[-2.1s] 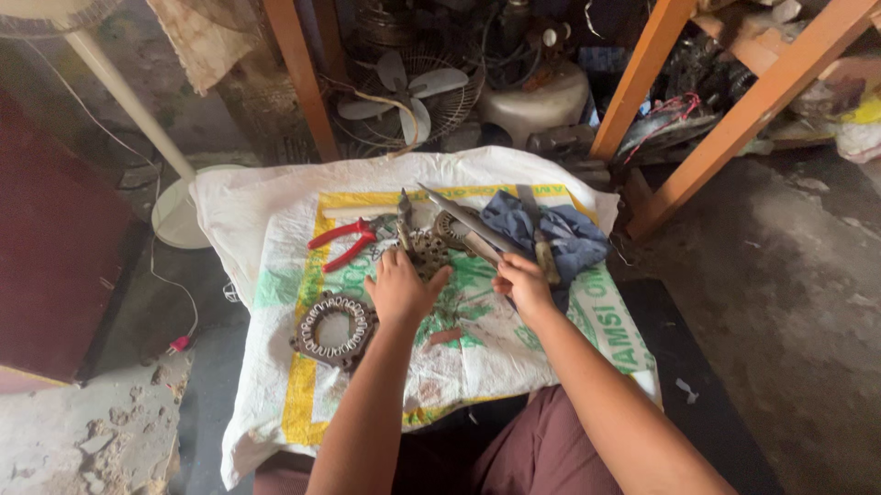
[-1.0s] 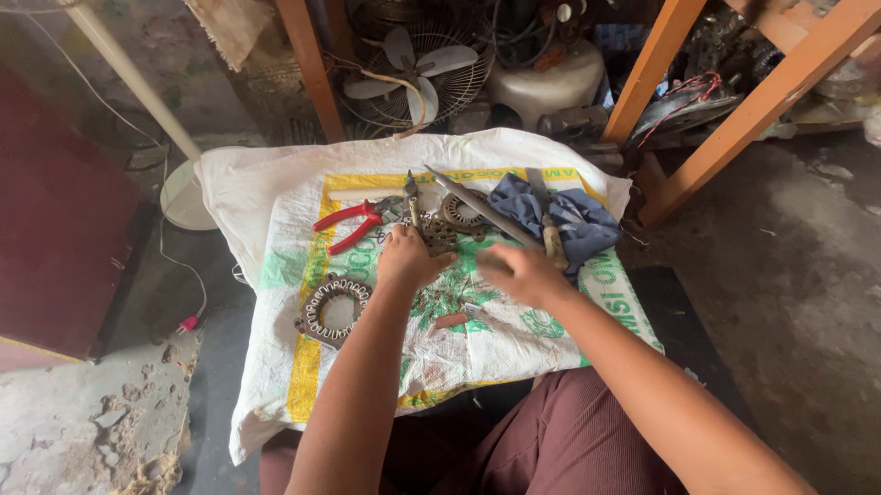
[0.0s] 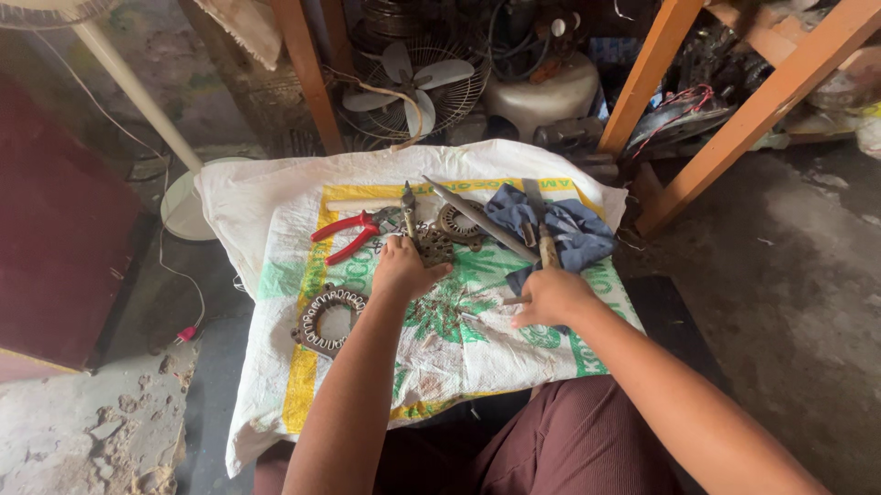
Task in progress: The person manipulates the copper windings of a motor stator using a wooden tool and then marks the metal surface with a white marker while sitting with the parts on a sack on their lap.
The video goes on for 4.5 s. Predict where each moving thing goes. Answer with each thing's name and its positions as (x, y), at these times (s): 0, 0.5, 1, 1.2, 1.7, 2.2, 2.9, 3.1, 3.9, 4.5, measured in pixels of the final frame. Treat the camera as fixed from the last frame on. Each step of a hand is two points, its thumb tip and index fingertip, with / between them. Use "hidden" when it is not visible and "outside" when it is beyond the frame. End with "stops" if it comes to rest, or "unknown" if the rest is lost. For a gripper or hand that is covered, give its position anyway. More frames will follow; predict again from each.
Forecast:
brown sandpaper strip: (515, 300) (503, 255) (481, 243) (458, 256) (455, 265) (443, 271) (448, 274) (455, 261) (445, 278) (448, 270)
left hand: (452, 268)/(404, 245) (454, 274)/(407, 246) (456, 285)/(414, 247) (452, 284)/(415, 245) (419, 262)/(417, 246) (424, 260)/(415, 246) (429, 256)/(390, 233) (431, 259)/(388, 236) (427, 256)/(393, 234) (425, 255)/(391, 234)
right hand: (518, 325)/(531, 308) (491, 263)/(504, 250) (478, 250)/(476, 243) (460, 262)/(459, 253) (454, 265)/(453, 259) (451, 272)/(453, 264) (452, 269)/(459, 264) stops

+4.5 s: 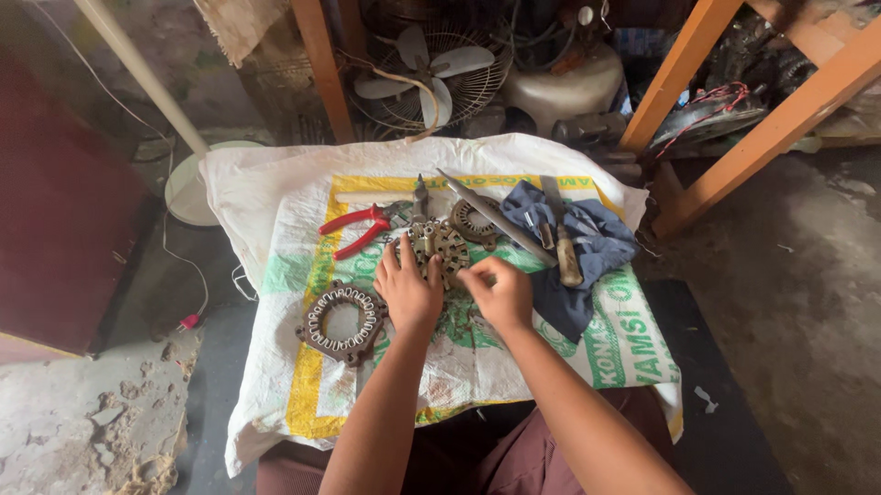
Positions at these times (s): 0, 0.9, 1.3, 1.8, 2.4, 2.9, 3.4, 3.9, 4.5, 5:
left hand: (436, 258)/(402, 235) (436, 258)/(402, 235) (436, 258)/(402, 234) (437, 258)/(399, 235) (436, 258)/(393, 237) (425, 258)/(398, 235) (423, 259)/(401, 235) (423, 258)/(399, 235) (422, 256)/(397, 254) (424, 260)/(395, 238)

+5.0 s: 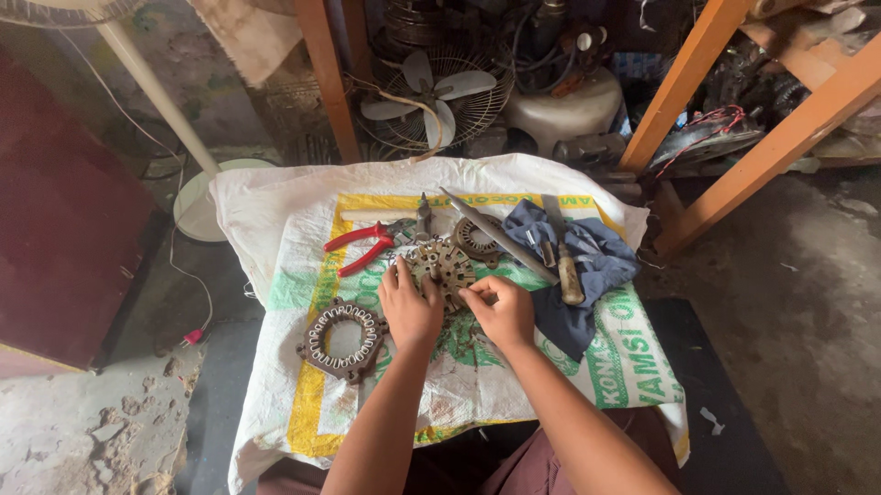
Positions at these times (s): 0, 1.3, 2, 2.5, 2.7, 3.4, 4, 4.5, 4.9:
round motor stator with shaft: (439, 272) (439, 270) (441, 273) (441, 272) (442, 272) (452, 276) (481, 222) (477, 235) (477, 235)
brown sandpaper strip: (463, 294) (460, 292) (465, 288) (466, 287) (475, 277) (500, 270) (490, 269) (488, 269) (486, 275)
left hand: (426, 278)/(398, 256) (426, 280)/(395, 261) (426, 280)/(396, 260) (426, 281)/(396, 259) (425, 280)/(397, 260) (451, 268)/(441, 265) (477, 219)/(471, 216) (372, 309)/(375, 293) (357, 321)/(367, 315)
right hand: (465, 290)/(475, 291) (465, 288)/(478, 292) (470, 285)/(482, 288) (469, 286)/(480, 290) (476, 279)/(488, 285) (498, 271)/(503, 279) (490, 274)/(498, 282) (490, 270)/(499, 279) (491, 281)/(497, 279)

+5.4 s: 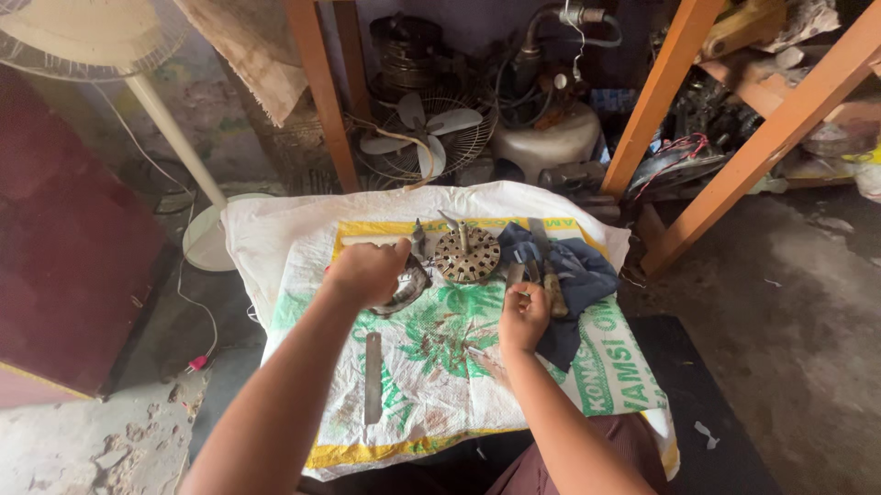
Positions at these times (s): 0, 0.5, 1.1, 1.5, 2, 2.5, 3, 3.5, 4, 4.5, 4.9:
ring-shaped stator with white slots: (396, 285) (441, 271) (440, 279) (450, 281) (437, 296) (434, 300) stops
flat metal blade: (373, 378) (373, 378) (373, 378) (373, 378) (373, 378) (419, 336) (464, 295) (472, 258) (470, 258) (464, 273) (461, 271)
left hand: (387, 272)/(392, 255) (458, 272)/(439, 258) (437, 245)/(430, 250) (428, 242)/(431, 254) (419, 287)/(412, 288) (387, 346)/(379, 349) (436, 285)/(430, 283) (456, 314)/(430, 256) (448, 332)/(429, 256) (445, 338)/(428, 274) (450, 328)/(417, 276)
right hand: (510, 289)/(516, 288) (488, 297)/(489, 295) (467, 299)/(469, 295) (484, 286)/(488, 282) (475, 299)/(477, 289) (472, 304)/(473, 298) (474, 296)/(473, 307) (478, 288)/(476, 295) (478, 286)/(480, 291) (470, 295)/(474, 294) (466, 300)/(469, 286)

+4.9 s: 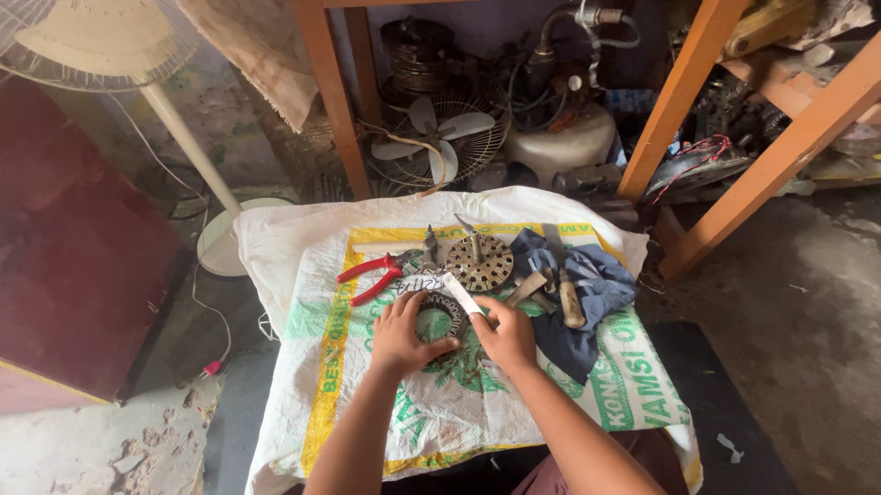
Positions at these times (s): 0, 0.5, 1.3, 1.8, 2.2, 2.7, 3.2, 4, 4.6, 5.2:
flat metal blade: (465, 298) (464, 306) (462, 304) (462, 308) (464, 310) (460, 309) (459, 303) (463, 308) (484, 273) (507, 297)
left hand: (457, 346)/(423, 292) (432, 317)/(422, 304) (434, 321)/(423, 303) (432, 322)/(422, 304) stops
right hand: (473, 316)/(476, 301) (470, 323)/(468, 301) (468, 322)/(469, 300) (468, 323)/(467, 300) (471, 329)/(470, 303) (467, 329)/(467, 304) (465, 320)/(465, 295) (469, 325)/(467, 299) (481, 310)/(488, 285) (480, 299)/(496, 290)

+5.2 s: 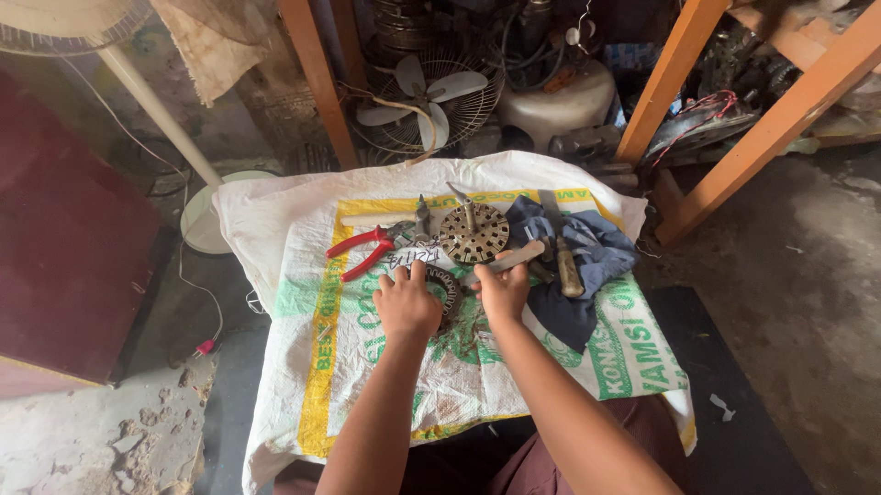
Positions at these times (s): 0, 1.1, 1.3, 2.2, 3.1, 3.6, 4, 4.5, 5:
left hand: (422, 296)/(418, 274) (436, 287)/(446, 268) (438, 291)/(453, 283) (409, 271)/(412, 246) (464, 332)/(424, 254) unknown
right hand: (476, 266)/(493, 256) (488, 267)/(492, 260) (485, 267)/(490, 260) (480, 268)/(484, 262) (471, 273)/(467, 267) stops

